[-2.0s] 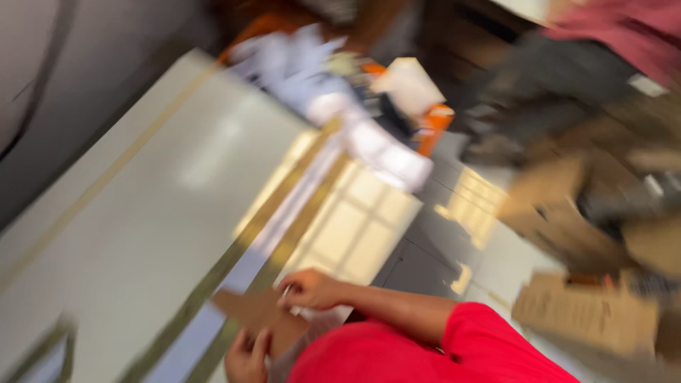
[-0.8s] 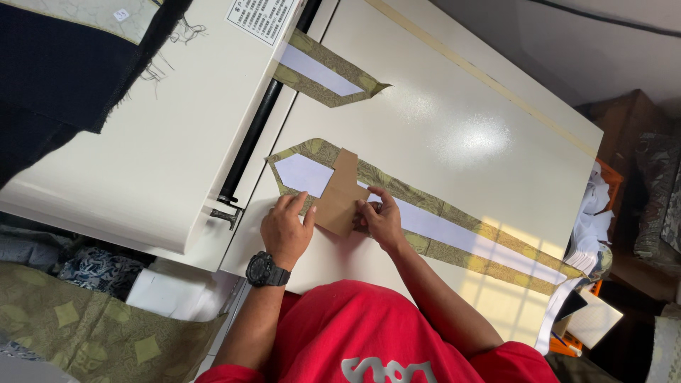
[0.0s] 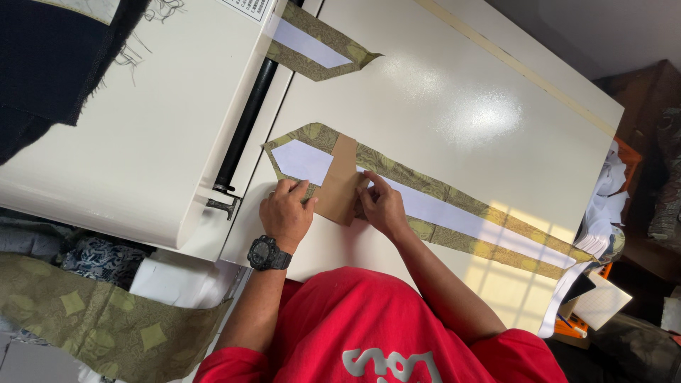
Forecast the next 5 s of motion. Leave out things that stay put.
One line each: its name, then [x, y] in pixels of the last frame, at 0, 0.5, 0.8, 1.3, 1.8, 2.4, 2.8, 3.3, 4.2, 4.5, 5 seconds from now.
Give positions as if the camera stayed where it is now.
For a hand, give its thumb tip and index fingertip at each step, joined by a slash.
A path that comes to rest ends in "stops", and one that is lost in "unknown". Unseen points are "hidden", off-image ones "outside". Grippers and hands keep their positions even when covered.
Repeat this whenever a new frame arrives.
brown cardboard template: [339, 184] [340, 185] [340, 184] [335, 183] [334, 180] [335, 181] [336, 181] [336, 188] [335, 198] [340, 183] [342, 182]
left hand: [314, 201]/[306, 183] [316, 201]/[307, 184] [316, 201]/[308, 185] [307, 197]/[304, 185] [309, 196]/[304, 184] [309, 197]/[307, 187] [317, 203]/[318, 195] stops
right hand: [360, 190]/[365, 174] [362, 190]/[366, 173] [361, 174]/[360, 157] [346, 162]/[345, 147] [346, 160]/[345, 146] [347, 157]/[344, 146] [347, 157]/[345, 145] [332, 156]/[331, 154] [321, 165]/[324, 168] [345, 151]/[347, 145] [344, 157]/[349, 139]

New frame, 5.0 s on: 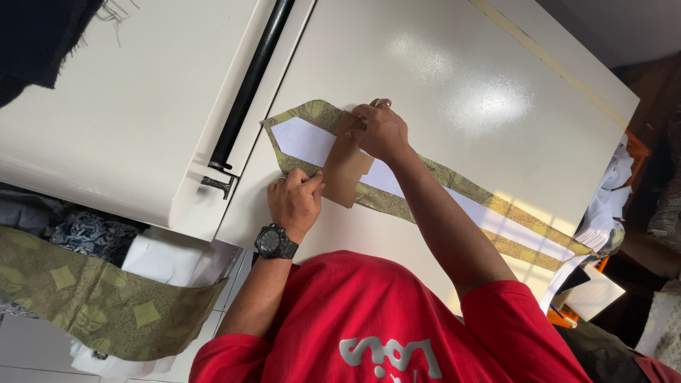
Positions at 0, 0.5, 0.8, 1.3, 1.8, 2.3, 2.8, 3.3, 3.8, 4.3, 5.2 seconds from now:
brown cardboard template: [346, 163] [342, 164] [342, 163] [349, 166] [427, 190] [491, 223] [498, 221] [490, 219] [486, 217] [484, 214] [489, 211]
left hand: [321, 185]/[321, 175] [311, 178]/[309, 171] [313, 176]/[306, 171] [345, 176]/[331, 150] [440, 197]/[443, 200] [504, 235]/[508, 206] [506, 252]/[526, 230] [495, 248]/[511, 225] stops
right hand: [349, 136]/[356, 116] [351, 135]/[357, 116] [349, 134]/[357, 115] [369, 142]/[374, 133] [450, 243]/[442, 235] [492, 257]/[489, 250] [506, 255]/[503, 248] [505, 256]/[504, 249] [499, 253]/[498, 249] [500, 252]/[495, 253] [509, 251]/[506, 251]

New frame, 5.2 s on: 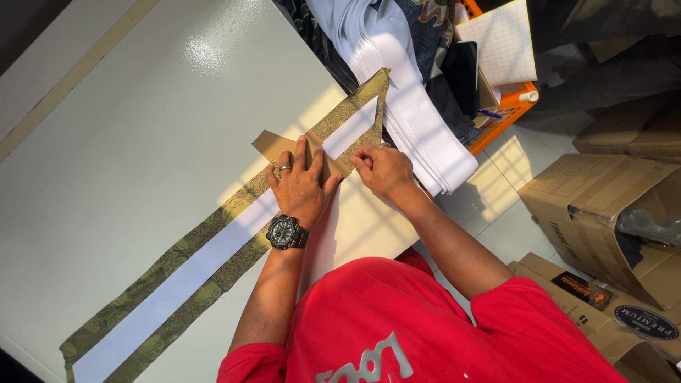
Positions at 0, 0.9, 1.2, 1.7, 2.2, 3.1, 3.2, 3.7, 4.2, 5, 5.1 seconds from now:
brown cardboard template: [305, 152] [303, 150] [302, 149] [302, 149] [302, 146] [298, 160] [298, 178] [328, 231] stops
olive tie fabric with white interlining: [229, 238] [229, 238] [229, 238] [229, 238] [229, 238] [229, 238] [196, 258] [212, 244] [178, 222] [125, 199] [125, 198]
left hand: [341, 179]/[319, 149] [339, 179]/[313, 146] [339, 178]/[312, 146] [339, 177]/[312, 145] [340, 177]/[313, 144] [307, 209]/[260, 183] [286, 223]/[235, 206] [174, 298]/[143, 307] [125, 286]/[94, 291] [73, 264]/[48, 270] [73, 264]/[48, 271]
right hand: [353, 160]/[356, 157] [341, 157]/[332, 150] [340, 160]/[334, 154] [339, 160]/[333, 154] [341, 155]/[336, 150] [336, 171]/[354, 173] [342, 182]/[361, 183] [329, 182]/[330, 158] [279, 162]/[279, 136] [215, 142]/[212, 115] [214, 141]/[212, 114]

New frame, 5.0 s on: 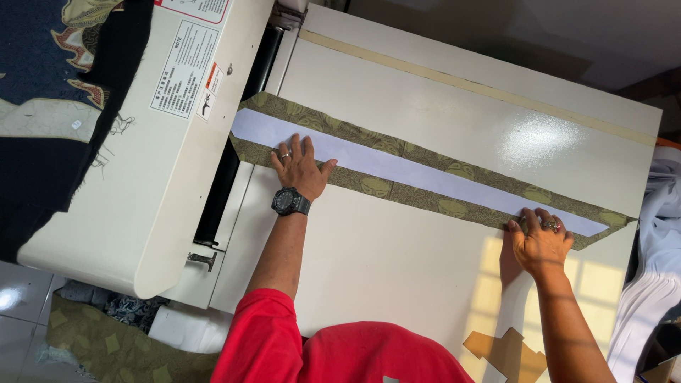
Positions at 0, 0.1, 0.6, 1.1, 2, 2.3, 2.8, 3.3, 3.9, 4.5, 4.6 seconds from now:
olive tie fabric with white interlining: [413, 174] [412, 174] [391, 167] [349, 201] stops
olive patterned tie fabric: [112, 351] [112, 351] [112, 351] [130, 332] [135, 327] [137, 343] outside outside stops
left hand: [334, 161]/[305, 139] [333, 160]/[304, 138] [303, 224]/[273, 204] [189, 366]/outside outside outside outside outside outside outside outside
right hand: [511, 225]/[525, 211] [511, 224]/[524, 210] [492, 233]/[505, 217] [400, 272]/[404, 255] [398, 292]/[397, 281] [385, 313]/[385, 299] outside outside outside outside outside

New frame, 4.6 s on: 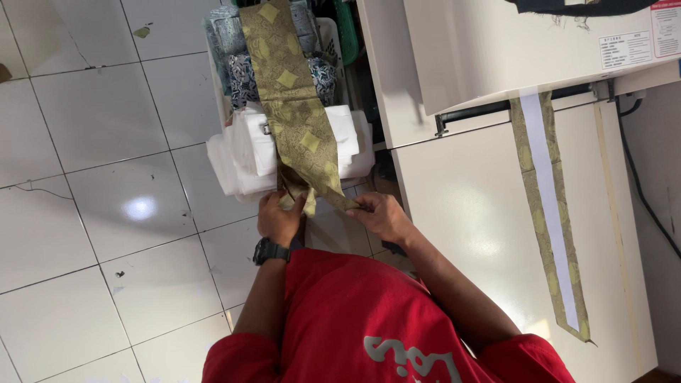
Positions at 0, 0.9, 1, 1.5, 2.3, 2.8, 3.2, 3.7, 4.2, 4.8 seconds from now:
olive patterned tie fabric: [294, 109] [318, 108] [328, 111] outside [623, 337] [560, 339] [513, 299] [512, 288] [511, 268] [512, 255]
left hand: [305, 195]/[286, 193] [345, 191]/[347, 194] [347, 174]/[351, 169] [518, 99]/[517, 107] [515, 320]/[511, 317] [509, 195]/[498, 199] [490, 162]/[477, 153] [507, 154]/[502, 145] [502, 195]/[508, 162] [495, 183]/[504, 147]
right hand: [349, 212]/[352, 210] [356, 226]/[353, 219] [362, 231]/[359, 223] [403, 219]/[400, 209] [591, 283]/[613, 262] outside/[583, 377] [525, 364]/[549, 363] outside [505, 354]/[514, 359] [512, 344]/[524, 350]

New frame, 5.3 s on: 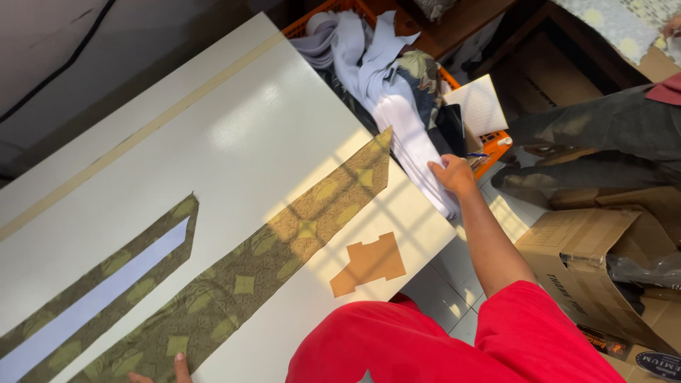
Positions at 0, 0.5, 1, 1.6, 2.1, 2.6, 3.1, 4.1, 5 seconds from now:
white interlining strip: [413, 149] [412, 149] [416, 150] [422, 150] [361, 202] [355, 243] [264, 268] [257, 272] [259, 273]
left hand: [180, 339]/[128, 361] [192, 328]/[150, 345] [193, 329]/[158, 340] [279, 299]/[254, 278] [339, 293]/[341, 277] outside/[251, 378] outside outside outside
right hand: [429, 162]/[444, 155] [432, 167]/[442, 167] [443, 158]/[447, 161] [435, 150]/[420, 139] [347, 251]/[336, 221] [459, 119]/[448, 103] [376, 154]/[376, 150] [363, 175]/[368, 174] [365, 174]/[369, 173]

